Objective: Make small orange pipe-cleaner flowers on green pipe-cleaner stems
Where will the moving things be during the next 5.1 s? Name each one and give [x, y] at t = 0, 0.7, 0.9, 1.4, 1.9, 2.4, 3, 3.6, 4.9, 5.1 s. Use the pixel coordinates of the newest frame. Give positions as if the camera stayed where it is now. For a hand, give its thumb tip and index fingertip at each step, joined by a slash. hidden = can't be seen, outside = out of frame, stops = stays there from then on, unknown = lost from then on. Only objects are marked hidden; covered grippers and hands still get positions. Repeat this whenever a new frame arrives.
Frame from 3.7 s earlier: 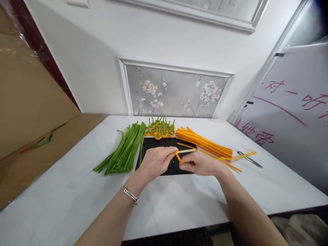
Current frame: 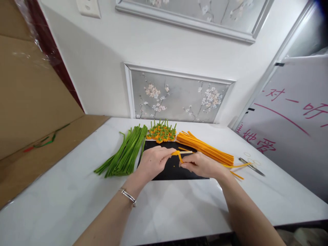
thin wooden stick: [182, 152] [185, 159] [187, 158] [182, 150] [177, 157] [188, 160] [178, 151] stops
orange pipe cleaner: [180, 157] [183, 155] [183, 155] [179, 156] [179, 157] [185, 157] [182, 150] [181, 149] [193, 177] [192, 179]
left hand: [169, 154]/[175, 152] [170, 157]/[178, 156] [172, 156]/[180, 155] [167, 152]/[173, 150] [167, 156]/[175, 157] [171, 158]/[179, 158] [170, 154]/[177, 152] [168, 152]/[172, 151] [173, 155]/[172, 161] [172, 154]/[171, 161]
right hand: [183, 164]/[188, 171] [186, 148]/[186, 153] [186, 150]/[188, 156] [184, 165]/[189, 171] [184, 154]/[183, 157] [187, 151]/[186, 156] [184, 151]/[180, 151] [183, 143]/[182, 158] [183, 146]/[183, 155] [183, 146]/[182, 152]

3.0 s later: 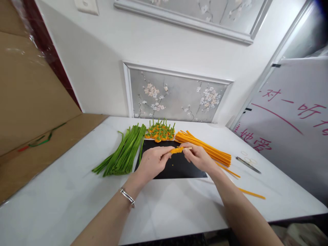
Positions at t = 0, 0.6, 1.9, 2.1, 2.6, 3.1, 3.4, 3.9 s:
thin wooden stick: [177, 150] [174, 149] [174, 151] [174, 151] [174, 152] [181, 160] [183, 161] [180, 154]
orange pipe cleaner: [180, 150] [180, 148] [191, 176] [191, 177] [175, 162] [178, 154] [179, 157] [178, 161]
left hand: [169, 153]/[176, 151] [167, 152]/[171, 151] [172, 154]/[171, 160] [171, 154]/[170, 161] [169, 155]/[173, 156] [173, 161]/[174, 159] [176, 162]/[179, 156] [172, 157]/[179, 153]
right hand: [183, 150]/[179, 151] [182, 142]/[181, 157] [182, 145]/[182, 154] [182, 145]/[181, 152] [180, 165]/[181, 169] [179, 148]/[178, 149] [180, 151]/[181, 155] [179, 169]/[182, 175]

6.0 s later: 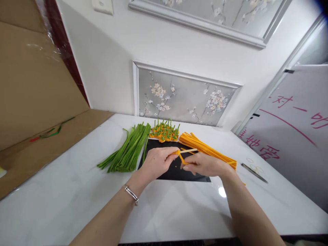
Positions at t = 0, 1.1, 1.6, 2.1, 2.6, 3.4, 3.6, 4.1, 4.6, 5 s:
thin wooden stick: [182, 152] [187, 160] [182, 151] [180, 151] [186, 157] [187, 158] [187, 156] stops
left hand: [176, 155]/[180, 154] [182, 161]/[182, 162] [177, 154]/[179, 153] [175, 154]/[180, 153] [178, 159]/[181, 158] [179, 158]/[185, 155] [178, 158]/[185, 155] [179, 156]/[185, 154] [182, 156]/[185, 154] [182, 156]/[185, 155]
right hand: [184, 166]/[192, 174] [186, 148]/[187, 153] [183, 164]/[190, 171] [183, 167]/[195, 174] [184, 149]/[185, 155] [185, 150]/[187, 156] [185, 152]/[191, 159] [186, 155]/[190, 161] stops

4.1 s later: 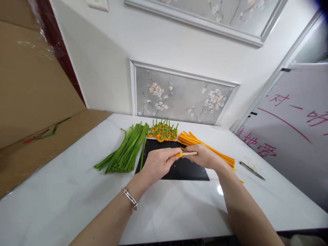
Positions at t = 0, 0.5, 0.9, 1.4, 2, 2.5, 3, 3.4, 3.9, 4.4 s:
thin wooden stick: [184, 154] [184, 156] [184, 155] [182, 149] [180, 148] [186, 157] [185, 154] [180, 148] [180, 149] [185, 156]
orange pipe cleaner: [179, 155] [181, 156] [180, 154] [180, 152] [181, 159] [183, 150] [181, 154] [180, 156] [180, 157] [182, 151]
left hand: [177, 156]/[183, 154] [180, 156]/[184, 154] [180, 155]/[183, 155] [177, 152]/[182, 146] [175, 151]/[178, 147] [180, 157]/[181, 157] [178, 156]/[184, 148] [175, 152]/[180, 150] [176, 152]/[178, 148] [178, 158]/[180, 156]
right hand: [185, 155]/[188, 161] [184, 150]/[186, 158] [185, 153]/[186, 160] [183, 156]/[188, 163] [189, 166]/[196, 175] [185, 139]/[186, 144] [186, 156]/[187, 162] [186, 163]/[196, 168] [187, 159]/[191, 166] [187, 141]/[187, 146]

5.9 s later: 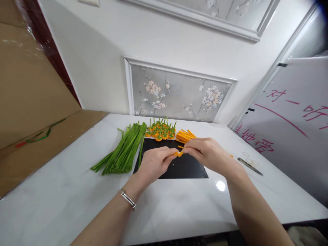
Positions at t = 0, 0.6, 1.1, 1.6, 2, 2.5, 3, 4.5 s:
thin wooden stick: [178, 153] [182, 153] [179, 148] [179, 151] [183, 155] [182, 152] [179, 149] [178, 146]
left hand: [175, 155]/[179, 154] [177, 155]/[179, 155] [174, 152]/[179, 147] [175, 154]/[176, 153] [177, 157]/[179, 157] [177, 155]/[181, 149] [175, 152]/[178, 151] [173, 150]/[178, 146]
right hand: [184, 149]/[186, 154] [185, 152]/[188, 159] [182, 162]/[189, 169] [185, 152]/[187, 158] [183, 142]/[184, 146] [184, 152]/[188, 160] [185, 166]/[196, 175] [182, 162]/[193, 171]

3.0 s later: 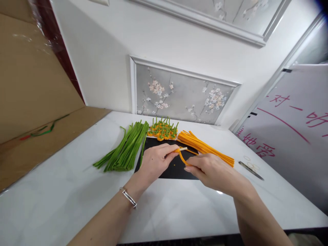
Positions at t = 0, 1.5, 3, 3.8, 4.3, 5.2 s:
thin wooden stick: [181, 149] [180, 147] [179, 146] [184, 155] [181, 149] [172, 154]
orange pipe cleaner: [181, 156] [180, 153] [179, 151] [182, 152] [181, 151] [172, 155]
left hand: [177, 152]/[180, 151] [176, 150]/[180, 147] [175, 149]/[179, 143] [182, 156]/[182, 156] [178, 152]/[181, 147] [178, 154]/[181, 156]
right hand: [187, 166]/[197, 175] [183, 163]/[194, 172] [185, 159]/[190, 167] [185, 141]/[186, 146] [184, 159]/[190, 167] [180, 152]/[182, 159]

